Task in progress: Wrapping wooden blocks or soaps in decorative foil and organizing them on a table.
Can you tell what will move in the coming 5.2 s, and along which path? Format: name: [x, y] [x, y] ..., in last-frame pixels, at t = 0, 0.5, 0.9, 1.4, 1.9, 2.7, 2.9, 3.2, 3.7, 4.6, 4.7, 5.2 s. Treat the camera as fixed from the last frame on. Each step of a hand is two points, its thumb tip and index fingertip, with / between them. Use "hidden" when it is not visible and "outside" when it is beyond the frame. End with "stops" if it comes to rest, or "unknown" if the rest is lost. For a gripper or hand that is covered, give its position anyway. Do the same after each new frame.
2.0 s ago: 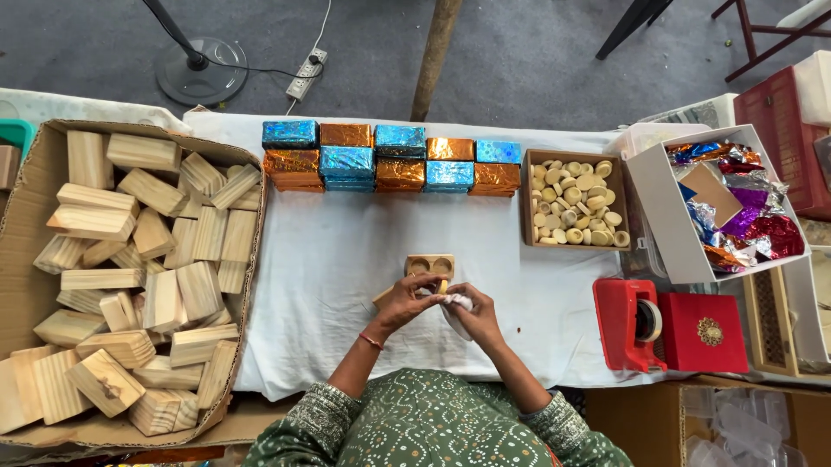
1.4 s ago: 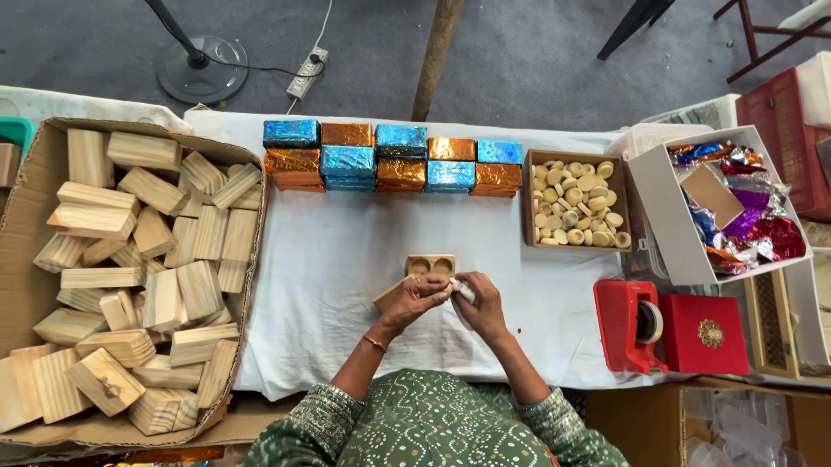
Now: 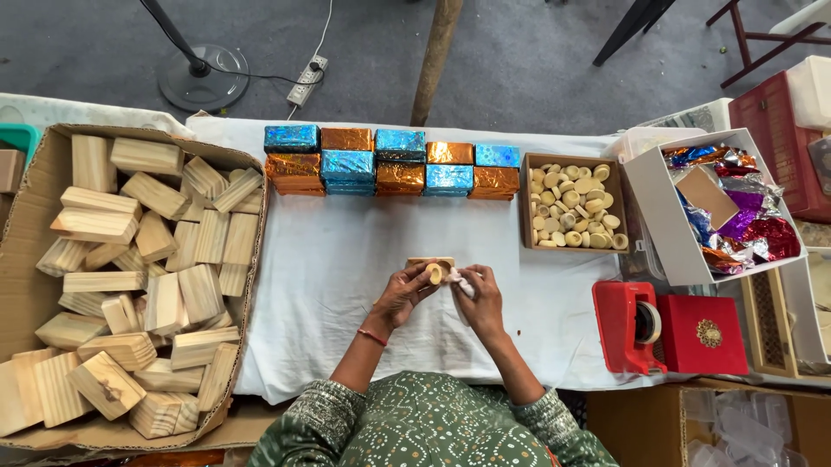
pale pink wiping cloth: [461, 283] [452, 295] [464, 289] [459, 291] [467, 296] [446, 297] [456, 302] [447, 305] [485, 311] [490, 303] [487, 303] [510, 260]
small round wooden cup: [435, 272] [442, 276] [438, 273] [450, 285] [454, 287] [440, 281] [434, 281] [436, 287] [418, 266] stops
left hand: [430, 274]/[439, 265] [439, 285]/[443, 269] [435, 272]/[438, 265] [447, 289]/[452, 281] [450, 293]/[453, 286] [437, 280]/[443, 275] [430, 275]/[436, 271] [434, 280]/[439, 278] [417, 265]/[412, 261] [415, 261]/[420, 252] [415, 263]/[419, 252] [445, 254]/[443, 242]
right hand: [453, 284]/[458, 271] [443, 293]/[447, 282] [456, 282]/[459, 273] [453, 292]/[456, 278] [455, 292]/[460, 279] [442, 301]/[442, 285] [445, 304]/[447, 292] [448, 289]/[444, 281] [479, 298]/[484, 299] [480, 296]/[492, 293] [479, 295]/[491, 291] [505, 262]/[516, 250]

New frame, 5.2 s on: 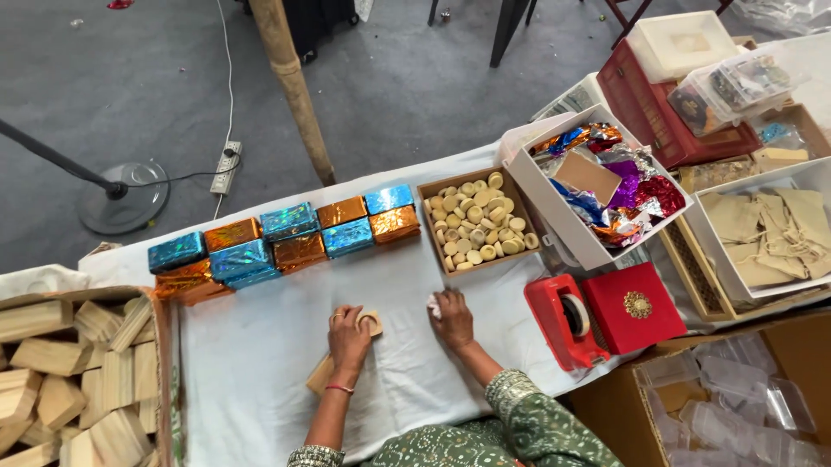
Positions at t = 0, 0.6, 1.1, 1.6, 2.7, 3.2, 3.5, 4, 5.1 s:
pale pink wiping cloth: [434, 305] [439, 312] [438, 310] [439, 307] [442, 321] [442, 318] [449, 311] [407, 329] [383, 349]
small round wooden cup: hidden hidden hidden [453, 256] [473, 262] [453, 278] [406, 304] [395, 331] [375, 343]
left hand: [366, 319]/[361, 307] [457, 258]/[454, 246] [451, 253]/[451, 245] [446, 261]/[456, 257] [479, 281]/[465, 271] [447, 279]/[453, 275] [403, 307]/[402, 299] [398, 338]/[393, 322] [374, 345]/[382, 334]
right hand: [430, 308]/[437, 293] [433, 307]/[440, 293] [431, 307]/[440, 291] [435, 309]/[439, 293] [434, 315]/[444, 293] [436, 315]/[441, 299] [442, 306]/[446, 297] [401, 324]/[401, 316] [378, 354]/[371, 337]

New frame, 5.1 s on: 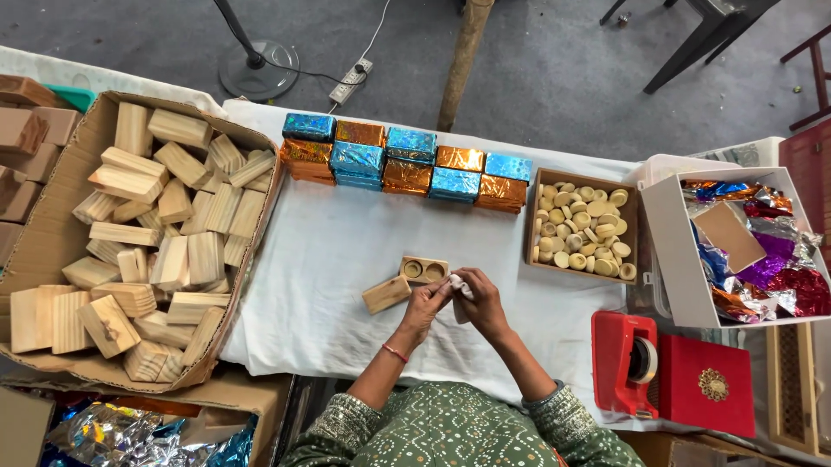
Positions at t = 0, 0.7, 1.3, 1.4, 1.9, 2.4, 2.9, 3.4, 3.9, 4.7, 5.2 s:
pale pink wiping cloth: [460, 289] [469, 291] [478, 284] [471, 287] [475, 285] [465, 280] [487, 293] [473, 291] [480, 292] [478, 291] [473, 290]
small round wooden cup: [448, 283] [457, 287] [467, 279] [462, 282] [456, 276] [454, 274] [450, 271] [461, 276] [468, 280] [460, 281] [461, 288]
left hand: [448, 284]/[458, 279] [455, 283]/[466, 289] [460, 283]/[470, 277] [457, 281]/[467, 281] [452, 274]/[462, 270] [452, 274]/[463, 277] [445, 268]/[454, 269] [458, 282]/[463, 277] [466, 288]/[466, 282] [462, 283]/[463, 287] [465, 291]/[464, 294]
right hand: [453, 291]/[454, 273] [468, 294]/[468, 275] [471, 285]/[473, 269] [470, 288]/[470, 271] [471, 284]/[476, 269] [465, 292]/[462, 276] [480, 286]/[478, 277] [466, 285]/[468, 267] [473, 285]/[474, 268] [479, 296]/[475, 282] [474, 294]/[471, 278]

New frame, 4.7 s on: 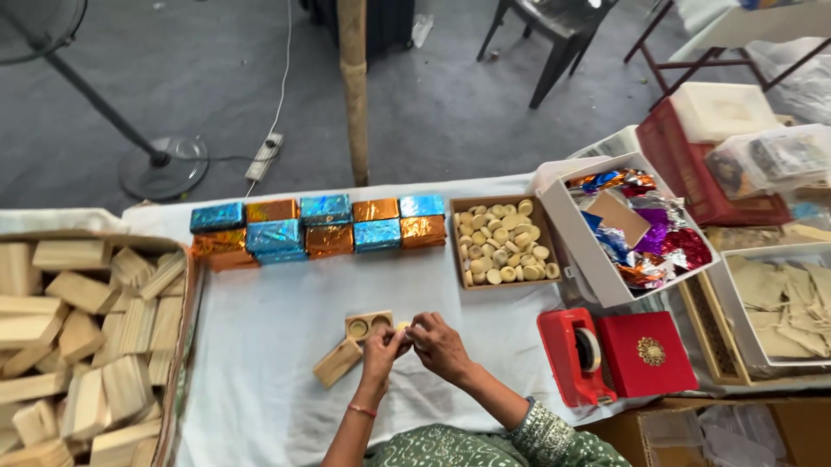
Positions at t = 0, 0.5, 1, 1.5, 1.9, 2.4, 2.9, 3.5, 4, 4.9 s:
wooden two-hole box with swivel lid: [364, 330] [364, 330] [364, 330] [364, 330] [364, 330] [349, 332] [355, 329] [363, 328] [356, 329] [345, 333]
pale pink wiping cloth: [414, 336] [410, 336] [432, 364] [445, 358] [451, 321] [458, 324] [458, 324] [458, 324] [458, 324] [376, 314]
small round wooden cup: [403, 328] [405, 335] [381, 342] [382, 324] [380, 328] [380, 324] [377, 325] hidden hidden hidden
left hand: [402, 330]/[404, 334] [406, 338]/[407, 341] [378, 346]/[373, 341] [373, 325]/[373, 313] [357, 376]/[360, 379] [332, 361]/[335, 368] [352, 334]/[331, 307] [358, 344]/[369, 313] [359, 345]/[350, 315] [361, 345]/[349, 320]
right hand: [417, 340]/[410, 327] [414, 340]/[406, 325] [420, 360]/[428, 350] [435, 352]/[441, 342] [436, 329]/[442, 296] [379, 339]/[370, 309] [379, 340]/[373, 298] [379, 340]/[370, 303] [381, 340]/[377, 310] [360, 338]/[356, 325]

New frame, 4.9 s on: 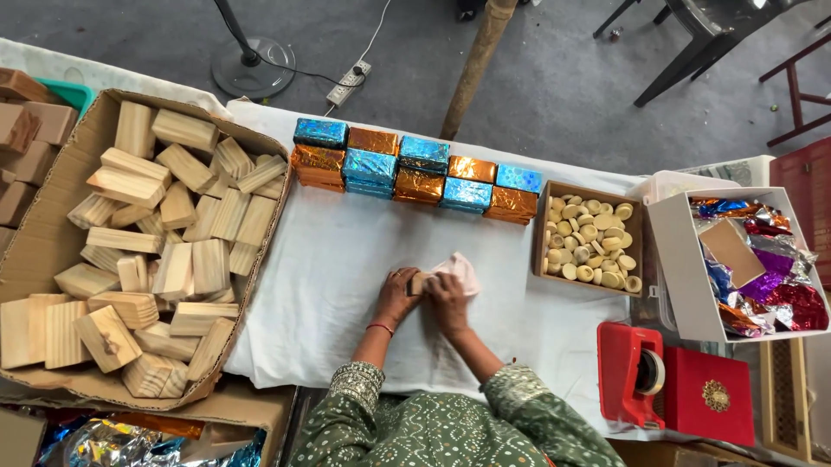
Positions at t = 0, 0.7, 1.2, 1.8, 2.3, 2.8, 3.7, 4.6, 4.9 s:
wooden two-hole box with swivel lid: [421, 283] [418, 284] [430, 284] [425, 271] [429, 276] [423, 273] [453, 273] [452, 297] [456, 279]
pale pink wiping cloth: [453, 274] [444, 271] [450, 274] [444, 282] [444, 280] [433, 268] [477, 271] [468, 272] [460, 303]
left hand: [422, 298]/[417, 271] [415, 288]/[416, 269] [422, 298]/[418, 270] [430, 284]/[411, 267] [421, 274]/[432, 262] [421, 267]/[425, 251] [438, 275]/[442, 270] [440, 296]/[444, 286] [443, 289]/[441, 275]
right hand: [428, 291]/[429, 278] [417, 297]/[417, 281] [450, 296]/[441, 268] [428, 297]/[446, 271] [443, 294]/[445, 279] [435, 268]/[437, 252] [471, 274]/[480, 261] [468, 267]/[468, 258] [460, 294]/[456, 287]

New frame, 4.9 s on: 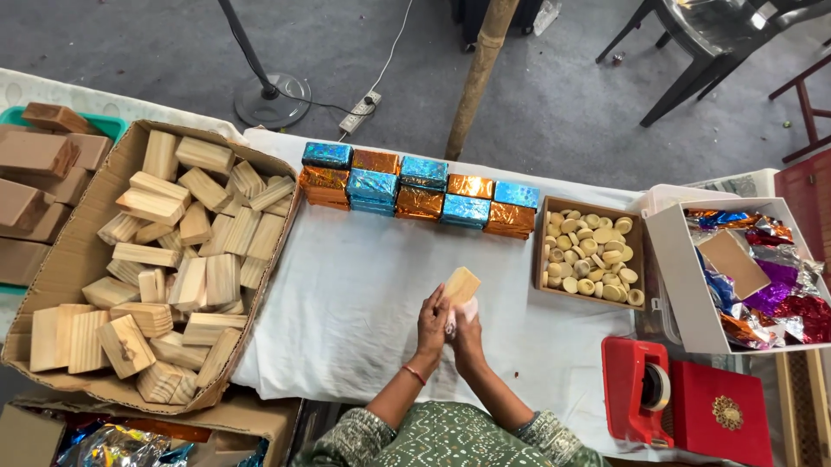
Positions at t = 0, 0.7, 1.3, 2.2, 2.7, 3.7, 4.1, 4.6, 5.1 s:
wooden two-hole box with swivel lid: [458, 289] [446, 282] [428, 282] [437, 282] [454, 274] [439, 279] [445, 271] stops
pale pink wiping cloth: [464, 313] [494, 290] [447, 273] [487, 301] [528, 294] stops
left hand: [445, 299]/[443, 286] [437, 300]/[425, 266] [425, 295]/[423, 267] [412, 300]/[400, 280] [365, 351]/[363, 343] [330, 363]/[330, 354] [373, 371]/[370, 359] [389, 361]/[385, 353] [380, 365]/[376, 358]
right hand: [462, 304]/[459, 297] [487, 284]/[497, 282] [433, 294]/[440, 264] [484, 305]/[492, 288] [455, 293]/[461, 258] [442, 293]/[450, 258] [477, 309]/[475, 286] [672, 259]/[672, 258] [715, 301]/[725, 298]

